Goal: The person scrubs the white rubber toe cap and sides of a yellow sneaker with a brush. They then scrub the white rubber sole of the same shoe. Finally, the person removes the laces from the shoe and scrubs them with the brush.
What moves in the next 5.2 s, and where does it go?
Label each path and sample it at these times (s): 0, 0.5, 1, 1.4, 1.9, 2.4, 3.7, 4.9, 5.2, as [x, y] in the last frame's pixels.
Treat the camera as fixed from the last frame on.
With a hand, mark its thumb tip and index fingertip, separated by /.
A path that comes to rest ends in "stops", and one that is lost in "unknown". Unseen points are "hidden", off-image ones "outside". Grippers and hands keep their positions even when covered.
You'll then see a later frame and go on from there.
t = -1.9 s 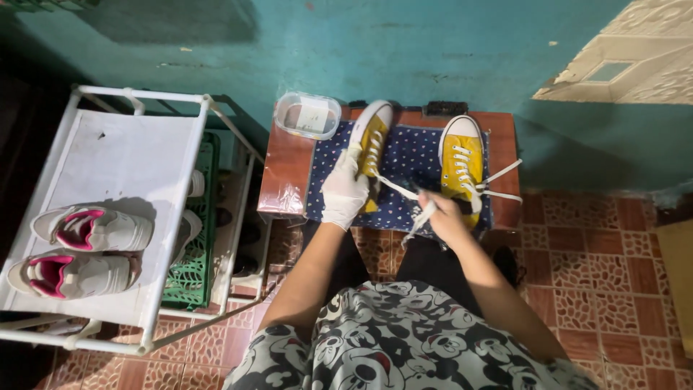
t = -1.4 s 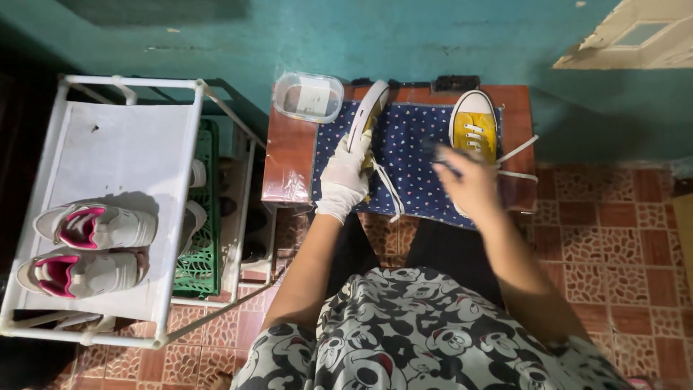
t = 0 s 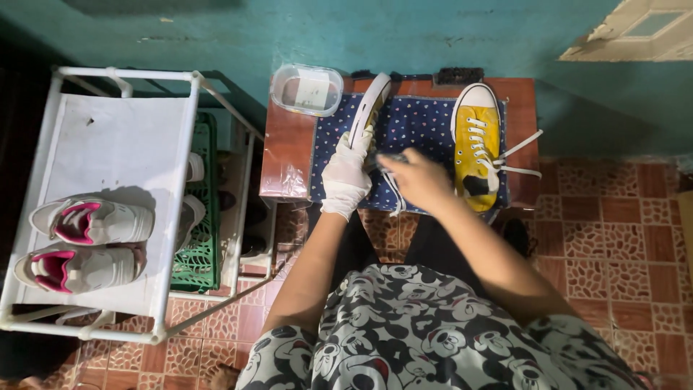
yellow canvas sneaker with white laces: [366, 125] [367, 124] [374, 125] [370, 123] [366, 123] [351, 124] [366, 123] [371, 127] [370, 127]
dark patterned cloth: [390, 161] [428, 204] [466, 194] [464, 184] [409, 161] [407, 215] [419, 131] [412, 183] [415, 201]
left hand: [360, 167]/[371, 132] [372, 147]/[378, 128] [389, 156]/[392, 152] [397, 138]/[394, 139] [395, 135]/[392, 143] [370, 130]/[371, 142] [397, 136]/[397, 132] [402, 148]/[403, 138] [404, 145]/[402, 136]
right hand: [398, 181]/[381, 170] [438, 216]/[412, 207] [463, 202]/[456, 179] [460, 191]/[456, 170] [416, 172]/[397, 166] [423, 216]/[397, 216] [414, 140]/[407, 124] [415, 197]/[398, 188] [423, 212]/[404, 202]

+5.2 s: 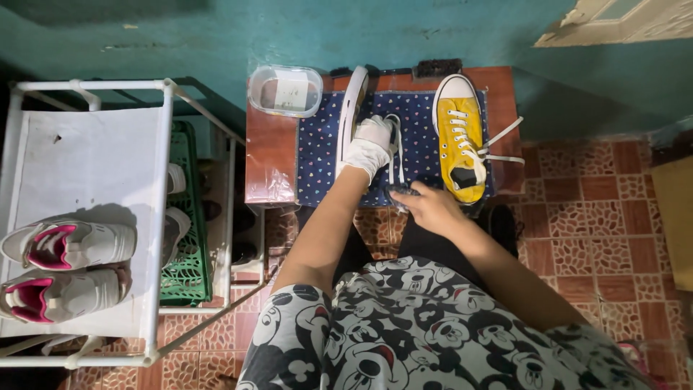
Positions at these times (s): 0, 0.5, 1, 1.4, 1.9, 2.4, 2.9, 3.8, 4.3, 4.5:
dark patterned cloth: [402, 195] [403, 192] [398, 178] [404, 223] [402, 215] [398, 190] [402, 164] [395, 188] [397, 173] [399, 191]
left hand: [387, 139]/[385, 130] [393, 120]/[392, 111] [389, 130]/[388, 125] [393, 123]/[392, 122] [389, 127]/[389, 125] stops
right hand: [410, 205]/[390, 197] [407, 205]/[388, 192] [402, 192]/[383, 183] [415, 228]/[396, 224] [413, 222]/[397, 220] [402, 201]/[381, 191] [404, 176]/[389, 160] [398, 200]/[380, 191] [404, 184]/[382, 171] [407, 206]/[388, 194]

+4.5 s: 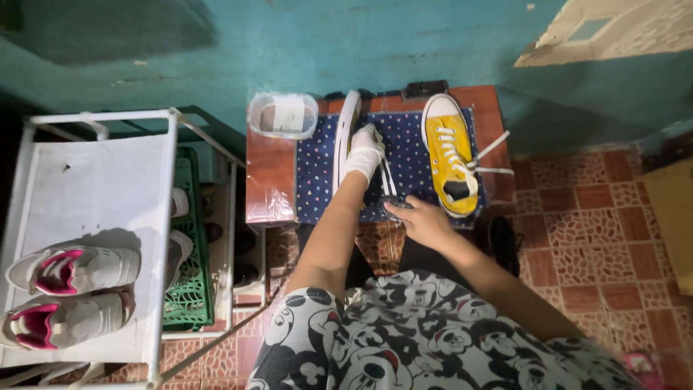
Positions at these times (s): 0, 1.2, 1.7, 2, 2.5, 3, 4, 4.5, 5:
dark patterned cloth: [395, 205] [402, 165] [402, 233] [396, 197] [405, 190] [409, 229] [391, 189] [395, 170] [404, 196]
left hand: [380, 145]/[379, 141] [376, 127]/[372, 121] [375, 133]/[369, 127] [372, 134]/[367, 128] [378, 137]/[375, 134] [382, 137]/[376, 133] [382, 133]/[373, 123] [379, 131]/[367, 120] [383, 144]/[373, 131]
right hand: [404, 219]/[385, 209] [401, 180]/[388, 165] [408, 232]/[388, 229] [399, 211]/[381, 195] [404, 205]/[388, 189] [417, 236]/[398, 229] [395, 203]/[378, 187] [394, 184]/[381, 167] [403, 209]/[389, 198]

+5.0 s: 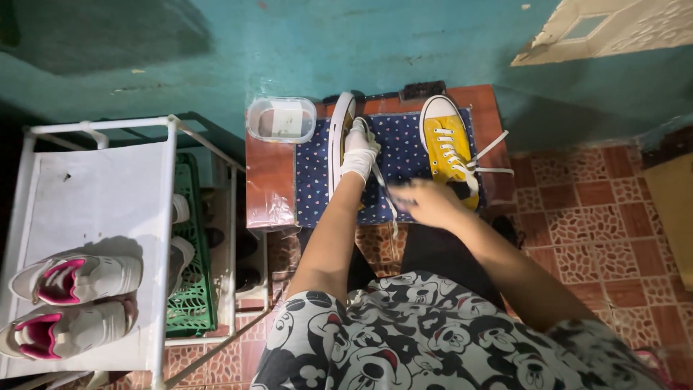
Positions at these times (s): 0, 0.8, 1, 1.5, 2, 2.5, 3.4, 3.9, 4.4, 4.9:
yellow canvas sneaker with white laces: [340, 148] [340, 148] [362, 164] [356, 172] [358, 170] [356, 172] [349, 165] stops
dark patterned cloth: [401, 195] [430, 213] [422, 215] [388, 152] [389, 157] [378, 152] [375, 142] [367, 144] [362, 151] [361, 151]
left hand: [380, 145]/[371, 132] [388, 131]/[389, 108] [390, 151]/[393, 122] [389, 230]/[373, 222] [345, 187]/[338, 166] [332, 190]/[328, 173] [334, 186]/[321, 166] [341, 193]/[323, 166] stops
right hand: [400, 208]/[386, 197] [416, 221]/[412, 200] [406, 218]/[404, 197] [389, 169]/[383, 149] [394, 174]/[381, 154] [378, 171]/[365, 151] [374, 166]/[365, 144] [372, 168]/[361, 148] [367, 172]/[353, 157] [371, 160]/[360, 153]

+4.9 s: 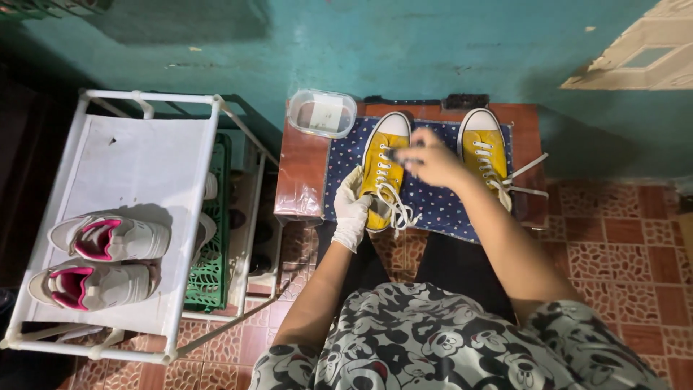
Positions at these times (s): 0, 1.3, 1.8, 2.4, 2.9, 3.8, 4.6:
dark patterned cloth: [400, 156] [395, 131] [386, 123] [426, 225] [407, 207] [443, 238] [430, 139]
left hand: [372, 197]/[360, 167] [369, 202]/[345, 166] [367, 202]/[346, 166] [368, 203]/[347, 167] [368, 203]/[348, 167] stops
right hand: [408, 166]/[398, 158] [409, 149]/[392, 135] [408, 132]/[386, 124] [418, 207]/[397, 201] [406, 210]/[401, 194] [432, 225]/[426, 210] [428, 160]/[427, 131]

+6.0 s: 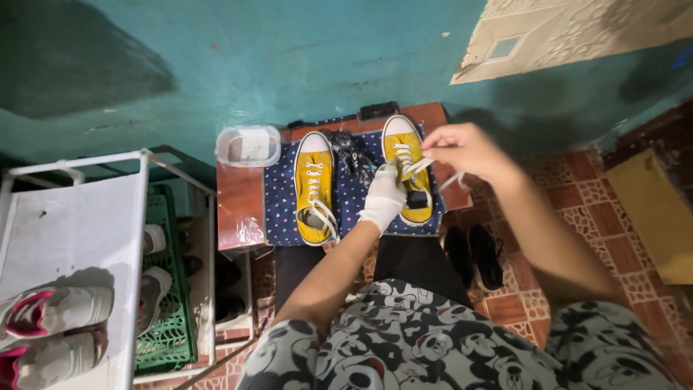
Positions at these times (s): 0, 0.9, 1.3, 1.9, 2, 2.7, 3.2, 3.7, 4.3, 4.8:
left hand: [409, 180]/[399, 158] [460, 112]/[463, 113] [460, 92]/[458, 91] [444, 90]/[436, 87] [428, 89]/[421, 99] [447, 100]/[448, 82] [462, 65]/[468, 71] [456, 43]/[467, 29] [479, 100]/[469, 107] [480, 67]/[474, 91]
right hand: [426, 155]/[422, 146] [513, 98]/[525, 84] [399, 179]/[405, 167] [428, 131]/[423, 124] [435, 115]/[430, 107] [467, 53]/[454, 40] [463, 51]/[449, 31] [497, 56]/[484, 71] [484, 65]/[488, 57] [470, 78]/[461, 77]

